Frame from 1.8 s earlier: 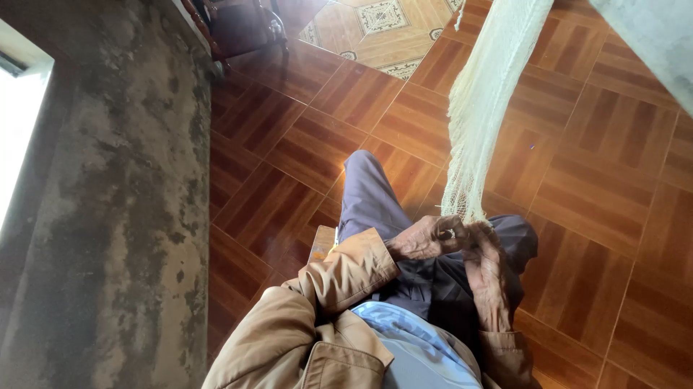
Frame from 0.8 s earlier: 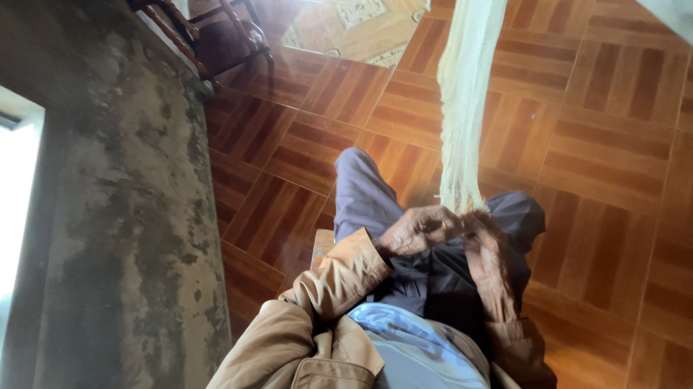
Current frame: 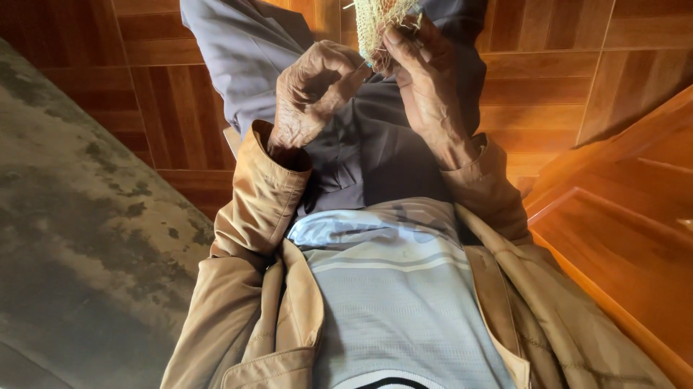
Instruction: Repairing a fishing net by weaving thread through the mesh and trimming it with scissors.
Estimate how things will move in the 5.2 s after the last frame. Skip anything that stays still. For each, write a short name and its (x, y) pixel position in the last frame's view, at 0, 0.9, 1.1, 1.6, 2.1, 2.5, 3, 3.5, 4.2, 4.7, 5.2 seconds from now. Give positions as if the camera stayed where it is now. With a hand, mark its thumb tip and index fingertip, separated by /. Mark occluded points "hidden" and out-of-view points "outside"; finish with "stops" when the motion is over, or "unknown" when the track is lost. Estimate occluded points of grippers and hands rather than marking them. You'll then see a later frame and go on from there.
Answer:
pale yellow fishing net: (382, 24) (384, 28) (384, 30) (387, 32) (385, 34) stops
left hand: (362, 75)/(353, 82) (370, 83)/(372, 88) (370, 86)/(370, 92) (367, 87)/(367, 93) (369, 83)/(367, 90) (363, 80)/(360, 86) (357, 70)/(357, 76) (353, 52)/(353, 59) (359, 37)/(353, 54) (354, 37)/(350, 52) (353, 34)/(349, 53)
right hand: (388, 33)/(386, 33) (391, 40)/(396, 30) (389, 45)/(393, 32) (389, 43)/(396, 39) (392, 44)/(393, 40) (386, 47)/(394, 41) (389, 47)/(392, 35) (389, 45)/(394, 38) (392, 46)/(395, 41) (391, 51)/(394, 38) (385, 51)/(390, 33)

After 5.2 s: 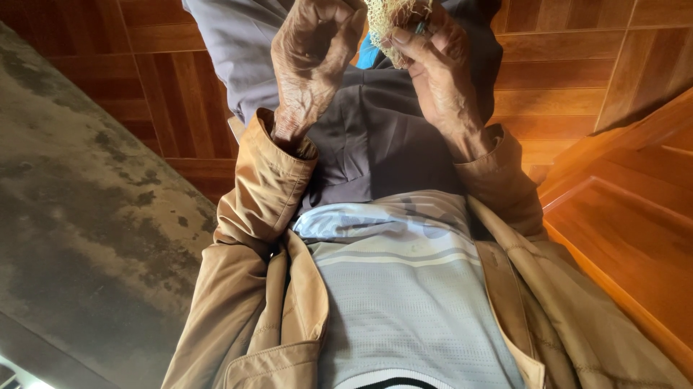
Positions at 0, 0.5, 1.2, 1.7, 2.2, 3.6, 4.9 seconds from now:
pale yellow fishing net: (393, 19) (393, 17) (392, 28) (393, 14) (384, 30) outside outside
left hand: (357, 15)/(353, 37) (356, 9)/(353, 32) (354, 19)/(349, 30) (358, 9)/(362, 21) (347, 64)/(353, 11) outside (299, 22)/(305, 24)
right hand: (392, 34)/(397, 14) (393, 34)/(402, 13) (381, 47)/(395, 37) (383, 47)/(395, 31) (380, 22)/(389, 17) outside (347, 17)/(349, 11)

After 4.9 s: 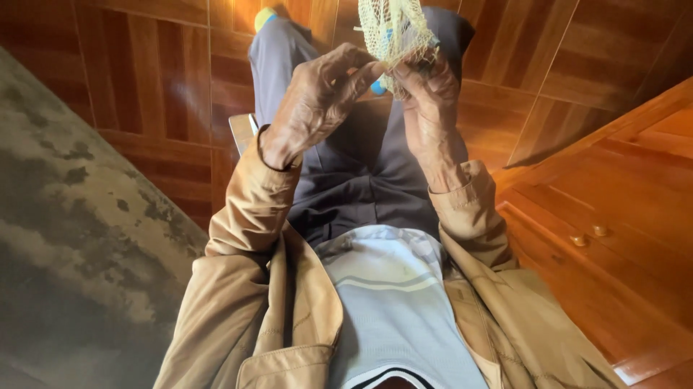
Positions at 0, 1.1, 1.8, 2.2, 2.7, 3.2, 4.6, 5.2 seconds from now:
pale yellow fishing net: (394, 32) (379, 71) (397, 87) (396, 80) (398, 82) (398, 87) (396, 94) (395, 84)
thin netting needle with white thread: hidden hidden hidden (352, 134) (360, 139) (316, 118) (360, 109) (363, 104)
left hand: (377, 76)/(374, 74) (360, 159)/(360, 166) (342, 138)/(348, 147) (344, 135)/(356, 146) (351, 142)/(358, 149) (320, 118)/(320, 112) (359, 118)/(360, 108) (359, 114)/(362, 102)
right hand: (397, 70)/(403, 68) (392, 88)/(396, 73) (418, 82)/(427, 55) (407, 88)/(415, 66) (415, 89)/(436, 56) (411, 96)/(425, 74) (415, 97)/(426, 81) (412, 96)/(421, 82)

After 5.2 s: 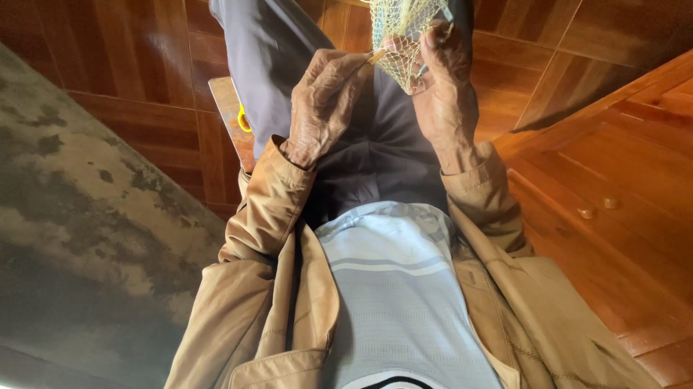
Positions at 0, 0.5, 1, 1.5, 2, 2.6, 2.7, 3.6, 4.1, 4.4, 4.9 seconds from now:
pale yellow fishing net: (405, 35) (405, 34) (402, 42) (409, 33) (391, 37) (387, 42) (385, 42) (389, 40) (392, 47) stops
thin netting needle with white thread: (368, 62) (373, 61) (376, 63) (370, 64) (465, 132) hidden hidden (381, 98) (357, 59) (357, 58) (363, 63)
left hand: (364, 74)/(367, 59) (369, 69)/(371, 62) (370, 68)/(370, 62) (397, 49)/(398, 35) (509, 216)/(536, 185) (504, 181)/(547, 160) (503, 193)/(549, 174) (372, 131)/(393, 93) (343, 71)/(350, 50) (344, 67)/(352, 49) (351, 70)/(360, 53)
right hand: (425, 50)/(436, 32) (425, 47)/(439, 19) (430, 44)/(446, 17) (421, 45)/(439, 8) (414, 44)/(407, 40) (408, 51)/(411, 41) (410, 54)/(412, 44) (414, 49)/(416, 44) (414, 57)/(423, 36) stops

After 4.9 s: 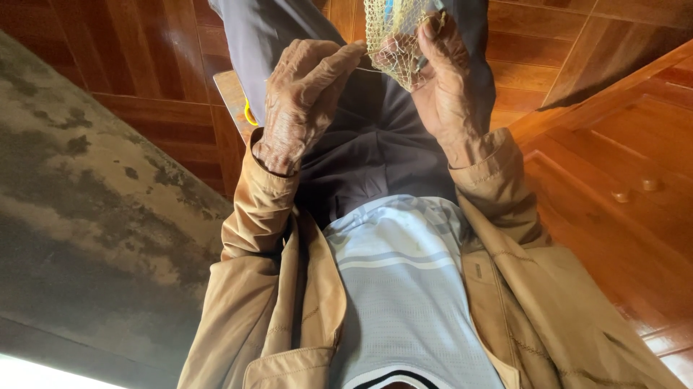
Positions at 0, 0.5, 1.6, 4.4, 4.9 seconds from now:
thin netting needle with white thread: (363, 52) (366, 55) (374, 53) (338, 96) (336, 99)
left hand: (352, 61)/(358, 42) (354, 60)/(362, 41) (367, 59)/(374, 43) (352, 62)/(361, 54) (369, 68)/(367, 62)
right hand: (426, 38)/(432, 19) (422, 38)/(431, 21) (423, 42)/(427, 23) (428, 41)/(423, 29) (419, 46)/(418, 32)

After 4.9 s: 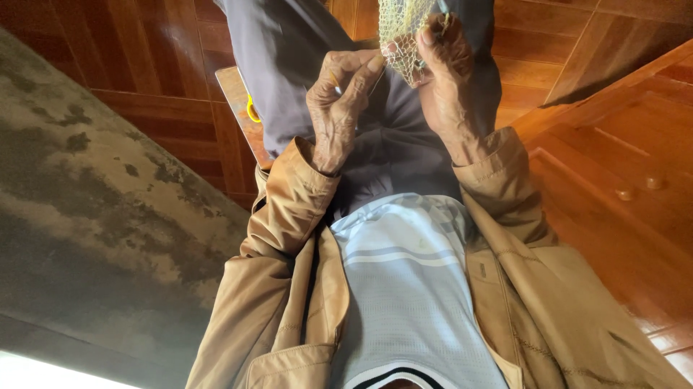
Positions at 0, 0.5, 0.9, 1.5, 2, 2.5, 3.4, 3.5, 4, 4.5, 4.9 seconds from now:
thin netting needle with white thread: (343, 97) (346, 95) (347, 100) (356, 107) (358, 109) (356, 102) (354, 90) (351, 89) (353, 104) (354, 114) (352, 119)
left hand: (377, 66)/(375, 60) (387, 60)/(387, 60) (371, 56)/(373, 63) (384, 57)/(386, 64) (382, 58)/(386, 63) (391, 57)/(389, 63) (398, 80)/(396, 73) (396, 77)/(393, 74) (394, 90)/(390, 95) (396, 100)/(394, 101) (395, 105)/(392, 107)
right hand: (425, 43)/(424, 29) (424, 29)/(430, 22) (427, 36)/(433, 26) (430, 31)/(431, 23) (429, 33)/(431, 23) (427, 36)/(431, 29) (430, 37)/(436, 29) (424, 42)/(434, 29) (407, 52)/(428, 40) (412, 53)/(431, 45) (413, 54)/(433, 48)

